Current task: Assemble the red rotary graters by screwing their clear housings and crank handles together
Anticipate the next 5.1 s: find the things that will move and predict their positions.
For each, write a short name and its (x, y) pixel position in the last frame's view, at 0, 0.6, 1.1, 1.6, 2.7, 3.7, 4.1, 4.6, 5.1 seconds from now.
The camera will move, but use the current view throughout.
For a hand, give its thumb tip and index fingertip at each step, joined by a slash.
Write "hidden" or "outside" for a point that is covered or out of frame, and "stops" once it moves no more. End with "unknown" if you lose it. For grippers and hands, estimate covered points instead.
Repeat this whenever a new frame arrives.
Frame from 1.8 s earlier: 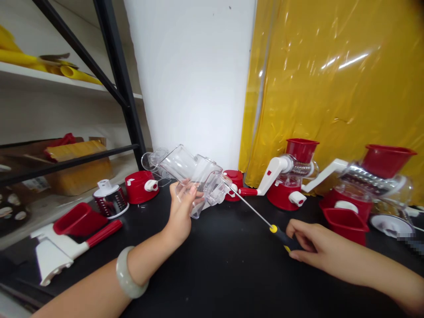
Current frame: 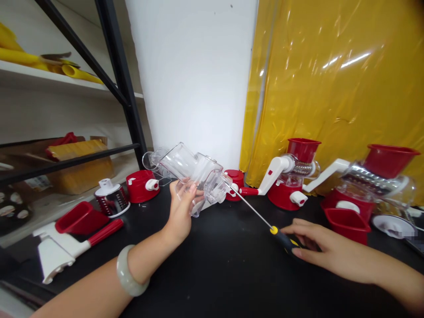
black and yellow screwdriver: (272, 228) (272, 230) (272, 228) (272, 229) (271, 230) (270, 230) (270, 234) (268, 235) (266, 236)
left hand: (196, 185)/(188, 182) (196, 185)/(188, 183) (196, 183)/(189, 181) (191, 189)/(187, 179) (189, 189)/(185, 179) (188, 189)/(184, 177) (188, 187)/(185, 178) stops
right hand: (288, 251)/(283, 242) (286, 257)/(295, 257) (283, 254)/(294, 255) (281, 252)/(283, 245) (283, 252)/(273, 237) (282, 261)/(281, 246) (284, 273)/(282, 254) (284, 272)/(280, 255) (280, 266)/(276, 253)

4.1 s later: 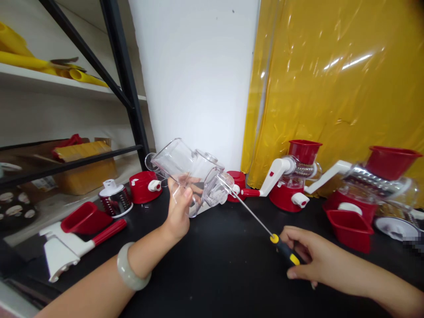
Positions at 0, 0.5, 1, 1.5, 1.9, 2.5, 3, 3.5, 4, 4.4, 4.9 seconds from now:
clear plastic grater housing: (195, 174) (194, 174) (194, 174) (194, 174) (194, 174) (193, 173) (194, 172) (203, 171) (206, 178) (210, 184) (209, 183)
black and yellow screwdriver: (272, 235) (270, 237) (268, 237) (268, 237) (268, 237) (266, 237) (266, 235) (269, 240) (266, 245) (264, 246) (254, 245)
left hand: (190, 188)/(187, 179) (189, 187)/(187, 179) (189, 186)/(187, 179) (189, 186)/(186, 179) (189, 185)/(186, 179) (189, 183)/(186, 179) (188, 181)/(185, 178) (194, 181)/(183, 173) (200, 180)/(193, 184) (205, 182)/(197, 188) (203, 181)/(201, 190)
right hand: (286, 274)/(284, 255) (285, 273)/(281, 257) (282, 268)/(277, 255) (282, 262)/(273, 253) (281, 273)/(269, 243) (273, 272)/(278, 255) (275, 265)/(284, 256) (289, 257)/(283, 252) (295, 256)/(280, 248) (293, 252)/(276, 243) (241, 219)/(240, 189)

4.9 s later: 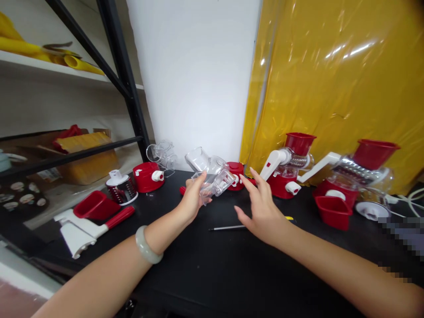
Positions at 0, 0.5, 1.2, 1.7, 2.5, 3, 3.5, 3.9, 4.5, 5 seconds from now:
right hand: (240, 204)/(240, 177) (222, 196)/(223, 169) (221, 195)/(221, 173) (225, 198)/(223, 175) (226, 202)/(223, 176) (228, 197)/(235, 171) (230, 194)/(233, 172) (232, 194)/(237, 171) (233, 193)/(236, 164) (233, 190)/(240, 161)

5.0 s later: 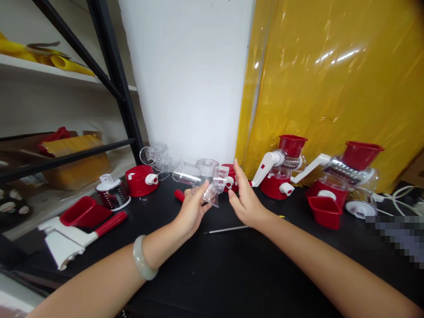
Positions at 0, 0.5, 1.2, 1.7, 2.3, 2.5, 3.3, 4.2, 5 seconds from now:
left hand: (210, 181)/(207, 187) (210, 181)/(203, 185) (210, 180)/(198, 185) (208, 182)/(192, 179) (211, 185)/(195, 182) (211, 185)/(195, 183) (210, 182)/(196, 185) (214, 184)/(199, 188) (217, 189)/(202, 193)
right hand: (228, 193)/(234, 164) (224, 195)/(232, 166) (220, 200)/(233, 170) (218, 201)/(234, 172) (218, 202)/(230, 173) (218, 201)/(230, 172) (221, 200)/(228, 174) (224, 201)/(233, 174) (228, 203)/(238, 172)

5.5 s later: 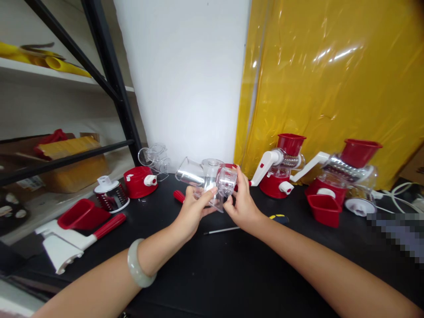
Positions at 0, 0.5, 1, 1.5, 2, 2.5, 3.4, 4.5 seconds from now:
clear plastic grater housing: (209, 179) (208, 179) (211, 179) (207, 182) (208, 183) (210, 187) (215, 176) (216, 172)
left hand: (217, 188)/(203, 191) (216, 188)/(204, 191) (200, 172)/(204, 180) (191, 169)/(194, 166) (193, 172)/(195, 168) (196, 176)/(197, 169) (220, 152)/(223, 137) (209, 146)/(214, 141)
right hand: (227, 199)/(237, 167) (229, 199)/(235, 165) (232, 196)/(238, 164) (231, 194)/(234, 163) (232, 191)/(231, 162) (232, 184)/(229, 166) (247, 177)/(222, 179) (243, 171)/(225, 177)

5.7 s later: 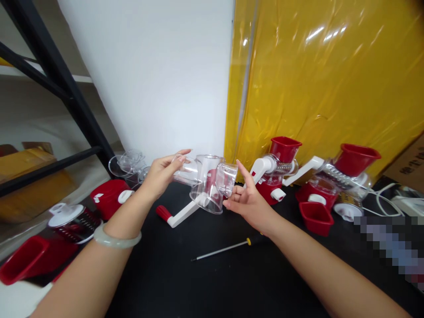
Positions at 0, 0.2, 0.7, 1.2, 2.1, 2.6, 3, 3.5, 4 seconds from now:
clear plastic grater housing: (207, 180) (207, 181) (208, 185) (209, 189) (208, 191) (212, 211) (212, 214) (210, 235) (208, 236)
left hand: (188, 158)/(191, 165) (190, 159)/(193, 166) (191, 162)/(195, 161) (191, 164)/(197, 164) (193, 171)/(195, 179) (195, 192)/(195, 190) (195, 196)/(195, 194) (194, 223)/(206, 209) (194, 225)/(206, 213)
right hand: (223, 204)/(237, 163) (223, 203)/(235, 166) (224, 202)/(232, 171) (226, 206)/(237, 174) (233, 207)/(232, 171) (239, 223)/(236, 189) (240, 228)/(238, 189) (238, 239)/(232, 202) (239, 243)/(228, 204)

